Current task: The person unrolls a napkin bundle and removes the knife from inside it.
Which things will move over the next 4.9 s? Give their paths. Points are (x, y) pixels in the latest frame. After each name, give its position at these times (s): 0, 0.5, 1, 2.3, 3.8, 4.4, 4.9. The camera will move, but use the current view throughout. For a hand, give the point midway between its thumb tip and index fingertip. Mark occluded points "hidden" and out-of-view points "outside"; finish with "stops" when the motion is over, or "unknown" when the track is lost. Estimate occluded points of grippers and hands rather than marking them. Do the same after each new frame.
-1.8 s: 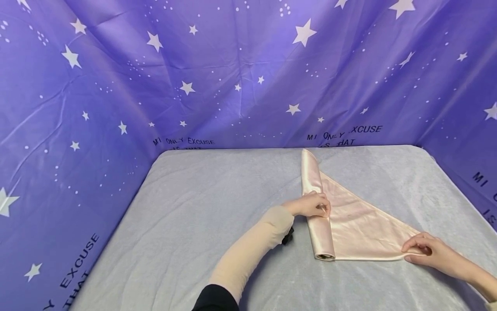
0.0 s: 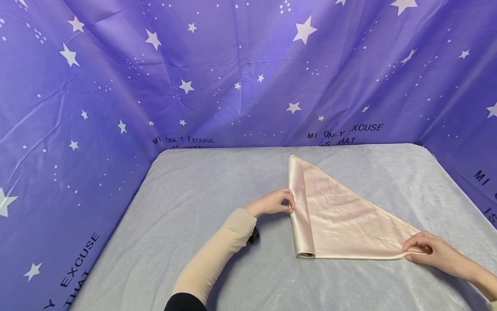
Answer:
left hand: (298, 212) (294, 214) (297, 211) (311, 210) (310, 215) (305, 211) (299, 210)

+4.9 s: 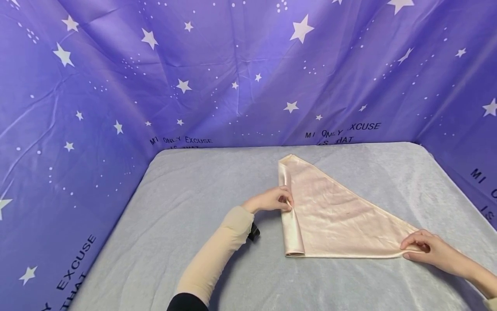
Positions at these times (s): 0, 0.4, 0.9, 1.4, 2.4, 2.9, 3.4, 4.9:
left hand: (297, 210) (287, 209) (281, 209) (276, 210) (274, 213) (280, 204) (289, 206) (287, 214)

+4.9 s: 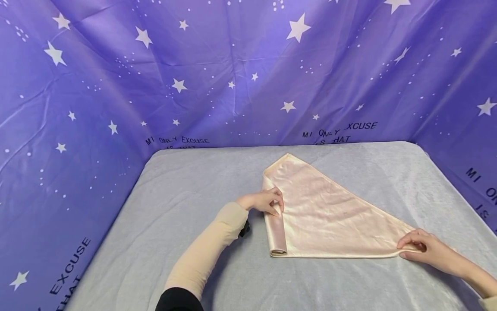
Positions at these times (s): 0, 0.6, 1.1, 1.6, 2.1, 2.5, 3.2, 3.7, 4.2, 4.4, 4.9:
pale pink satin napkin: (323, 217) (322, 217) (320, 216) (319, 216) (317, 217) stops
left hand: (284, 215) (279, 214) (275, 213) (268, 211) (260, 210) (257, 210) (253, 213) (258, 212) (264, 221) (265, 224) (267, 229)

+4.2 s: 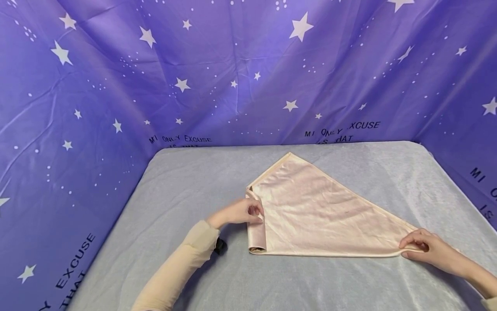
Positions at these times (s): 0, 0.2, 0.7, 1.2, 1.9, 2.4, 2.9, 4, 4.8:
gold knife with green handle: hidden hidden hidden hidden (250, 193) (251, 194) (249, 206) (244, 211) (245, 210)
left hand: (265, 220) (267, 222) (268, 227) (265, 229) (263, 230) (260, 228) (253, 228) (239, 229) (243, 225)

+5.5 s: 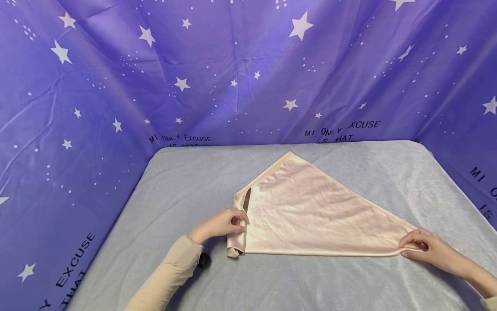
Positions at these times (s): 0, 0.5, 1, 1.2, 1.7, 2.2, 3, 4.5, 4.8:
gold knife with green handle: (245, 209) (245, 209) (245, 210) (245, 211) (245, 212) (240, 212) (227, 211) (219, 215) (218, 217)
left hand: (250, 228) (252, 231) (251, 232) (249, 232) (247, 232) (243, 228) (227, 222) (219, 223) (220, 225)

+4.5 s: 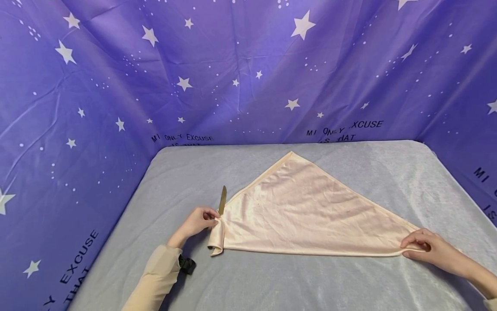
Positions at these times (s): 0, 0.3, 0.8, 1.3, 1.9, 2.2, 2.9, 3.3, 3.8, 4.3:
left hand: (220, 222) (222, 224) (222, 237) (220, 246) (218, 244) (216, 239) (203, 229) (194, 228) (184, 232) (181, 235)

